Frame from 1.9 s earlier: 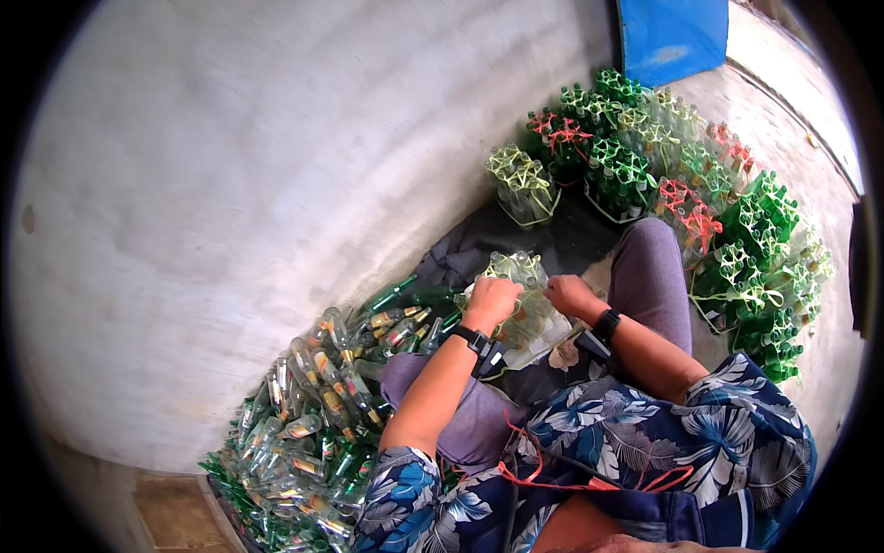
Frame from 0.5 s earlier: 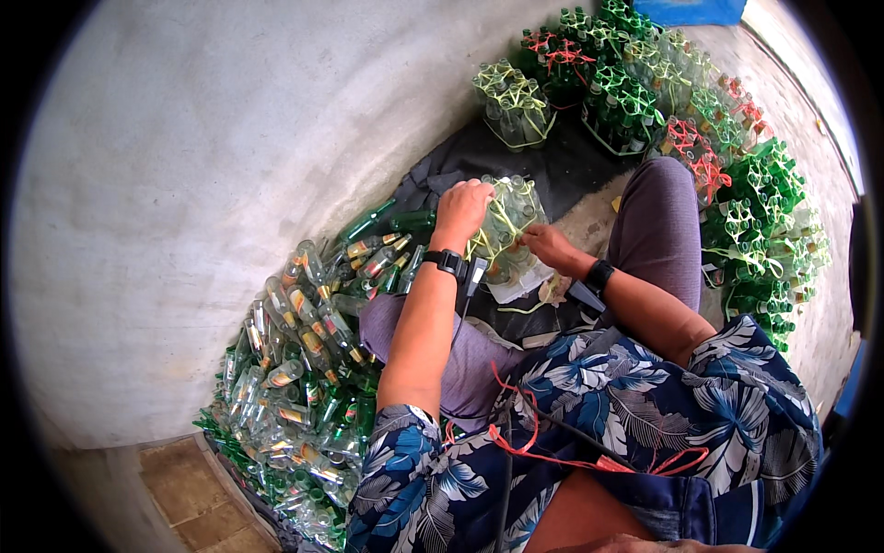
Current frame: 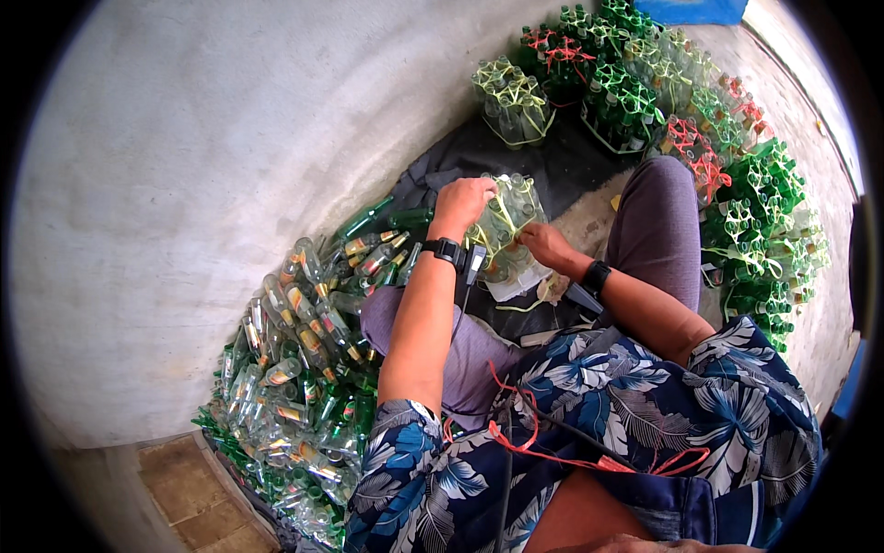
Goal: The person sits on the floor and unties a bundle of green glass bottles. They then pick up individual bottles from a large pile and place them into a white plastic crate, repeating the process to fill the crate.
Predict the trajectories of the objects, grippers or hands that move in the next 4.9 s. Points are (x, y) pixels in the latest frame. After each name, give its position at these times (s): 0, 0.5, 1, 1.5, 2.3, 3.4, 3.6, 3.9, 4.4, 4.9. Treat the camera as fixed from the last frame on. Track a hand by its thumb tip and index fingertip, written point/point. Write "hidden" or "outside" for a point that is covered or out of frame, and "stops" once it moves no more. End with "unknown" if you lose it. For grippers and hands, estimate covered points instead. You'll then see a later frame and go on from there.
bundle of clear glass bottles tied with yellow-green cord: (504, 221) (504, 222) (504, 221) (493, 226) (484, 233) (483, 236) (481, 235) (483, 229) (508, 218) (505, 222)
left hand: (493, 194)/(493, 191) (493, 195)/(492, 192) (489, 198)/(488, 196) (508, 233)/(501, 224) (504, 241)/(499, 238) (503, 235)/(498, 235) (503, 237)/(497, 234) (496, 239)/(490, 236) (506, 228)/(500, 215) (508, 227)/(513, 219)
right hand: (522, 236)/(518, 241) (523, 237)/(516, 241) (530, 241)/(527, 244) (530, 232)/(527, 235) (526, 215)/(517, 219) (510, 222)/(520, 235) (511, 223)/(518, 237) (504, 227)/(506, 230) (507, 220)/(512, 229) (517, 223)/(514, 222)

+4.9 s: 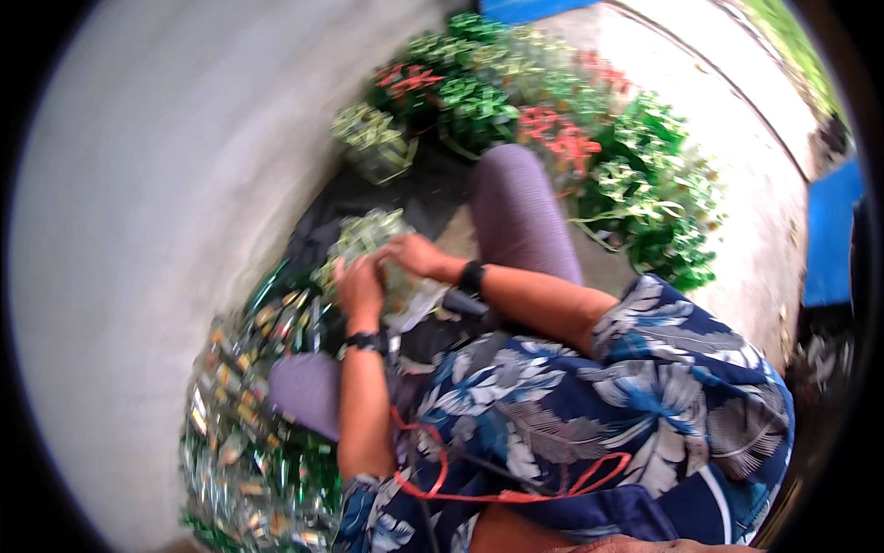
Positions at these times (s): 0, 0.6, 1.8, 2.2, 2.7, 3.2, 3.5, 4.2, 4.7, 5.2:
bundle of clear glass bottles tied with yellow-green cord: (376, 259) (370, 263) (371, 260) (373, 259) (371, 258) (374, 260) (374, 258) (361, 255) (353, 262) (352, 262)
left hand: (379, 263)/(383, 254) (390, 253)/(385, 258) (383, 248)/(382, 257) (387, 248)/(384, 257) (373, 276)/(358, 265) (372, 304)/(356, 302) (387, 285)/(372, 294) (349, 284)/(318, 279) (396, 271)/(379, 259) (394, 268)/(379, 260)
right hand: (387, 257)/(385, 256) (388, 214)/(397, 226) (391, 189)/(394, 200) (404, 199)/(404, 210) (400, 199)/(405, 213) (406, 194)/(411, 205) (404, 195)/(411, 204) (410, 231)/(412, 248) (408, 230)/(410, 241) (409, 226)/(410, 234)

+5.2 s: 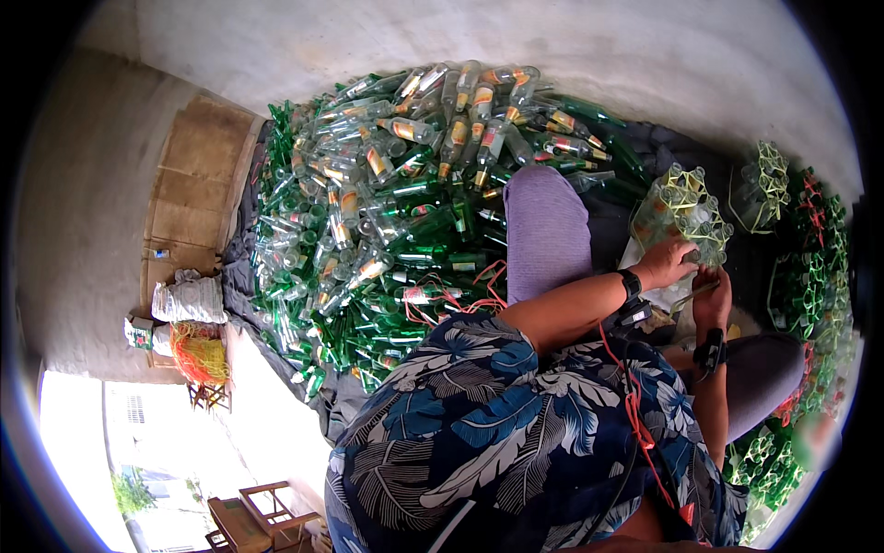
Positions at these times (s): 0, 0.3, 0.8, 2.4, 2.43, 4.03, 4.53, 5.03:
bundle of clear glass bottles tied with yellow-green cord: (680, 217) (680, 217) (687, 219) (688, 222) (689, 222) (688, 225) (693, 226) (695, 227)
left hand: (692, 267)/(694, 249) (694, 266)/(695, 247) (693, 266)/(694, 249) (689, 263)/(693, 245) (690, 263)/(695, 245) (693, 236)/(692, 234) (698, 233)/(698, 231) (705, 242)/(704, 237)
right hand: (720, 266)/(715, 270) (720, 270)/(714, 270) (695, 276)/(692, 276) (690, 265)/(687, 275) (690, 265)/(687, 274) (702, 258)/(699, 263) (704, 267)/(700, 272) (702, 271)/(696, 278)

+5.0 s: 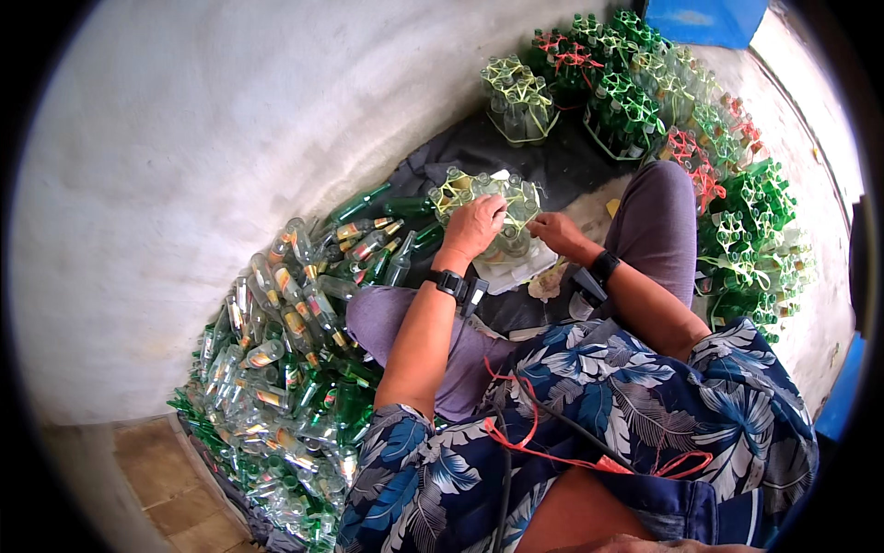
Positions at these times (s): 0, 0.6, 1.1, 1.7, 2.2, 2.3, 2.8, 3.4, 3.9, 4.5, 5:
left hand: (503, 213)/(500, 210) (486, 200)/(490, 195) (495, 190)/(493, 188) (489, 198)/(490, 195) (478, 231)/(468, 216) (486, 243)/(465, 229) (511, 228)/(461, 225) (498, 235)/(452, 219) (495, 231)/(452, 216) (484, 237)/(477, 221) (505, 229)/(503, 225)
right hand: (529, 225)/(534, 232) (530, 228)/(530, 232) (526, 229)/(526, 232) (538, 232)/(529, 234) (536, 223)/(531, 226) (534, 223)/(529, 225) (525, 226)/(524, 227) (519, 248)/(519, 248) (519, 245)/(520, 243) (520, 236)/(521, 235) (517, 228)/(520, 229)

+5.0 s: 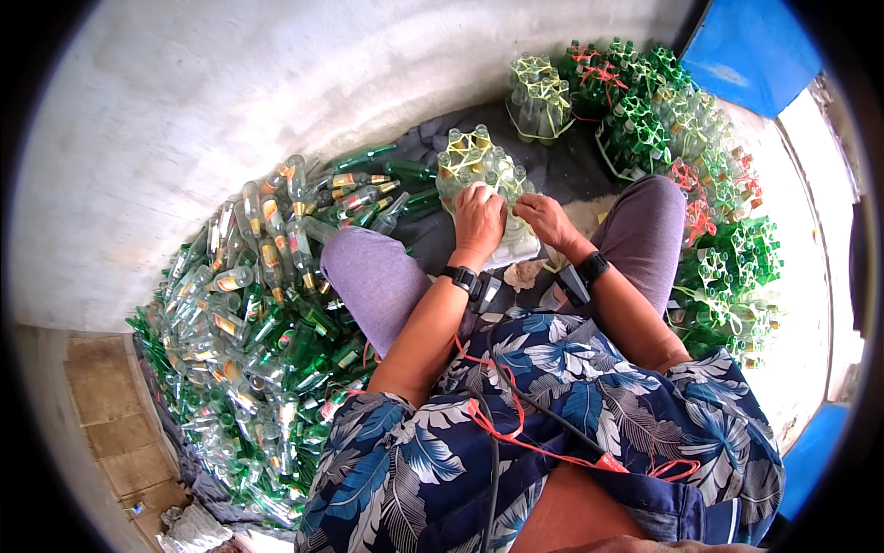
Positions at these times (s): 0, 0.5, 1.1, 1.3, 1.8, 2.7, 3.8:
left hand: (505, 208)/(504, 203) (503, 198)/(501, 196) (506, 192)/(506, 189) (509, 190)/(506, 189) (510, 193)/(504, 190) (506, 196)/(505, 196) (506, 189)/(506, 187)
right hand: (517, 209)/(519, 212) (516, 187)/(519, 185) (528, 186)/(528, 187) (536, 185)/(536, 184) (523, 196)/(523, 194) (516, 199)/(521, 195) (512, 189)/(514, 193)

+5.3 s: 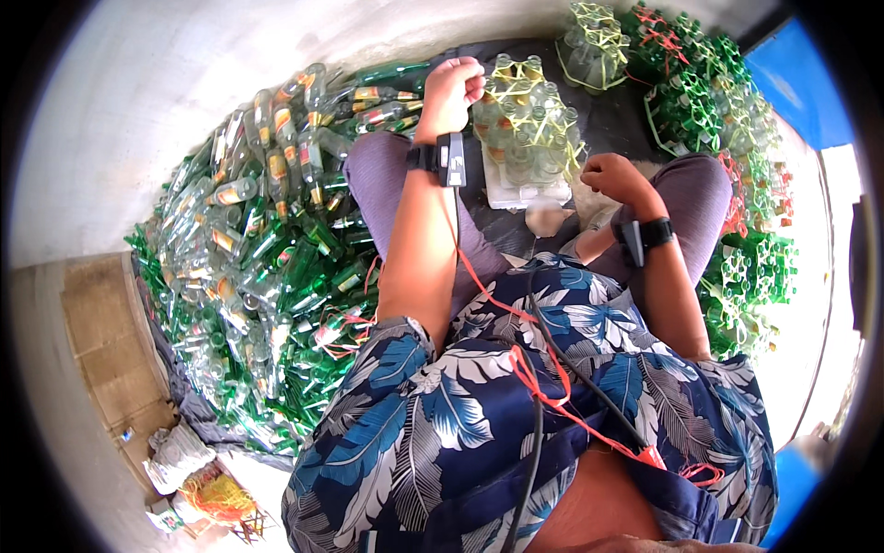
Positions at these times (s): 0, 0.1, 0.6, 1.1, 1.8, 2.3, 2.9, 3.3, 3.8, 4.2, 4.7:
left hand: (476, 65)/(474, 64) (454, 55)/(454, 55) (429, 59)/(429, 62) (445, 62)/(444, 63) (472, 77)/(470, 74) (484, 69)/(478, 69) (483, 98)/(478, 96) (483, 108)/(477, 109) (477, 118)/(471, 112) stops
right hand: (582, 176)/(584, 177) (567, 181)/(564, 181) (485, 245)/(450, 219) (489, 258)/(443, 221) (520, 151)/(514, 157) (547, 127)/(544, 126) (537, 139)/(531, 89) (529, 124)/(518, 84) (508, 119)/(506, 94) (502, 118)/(502, 97) (505, 129)/(503, 116)

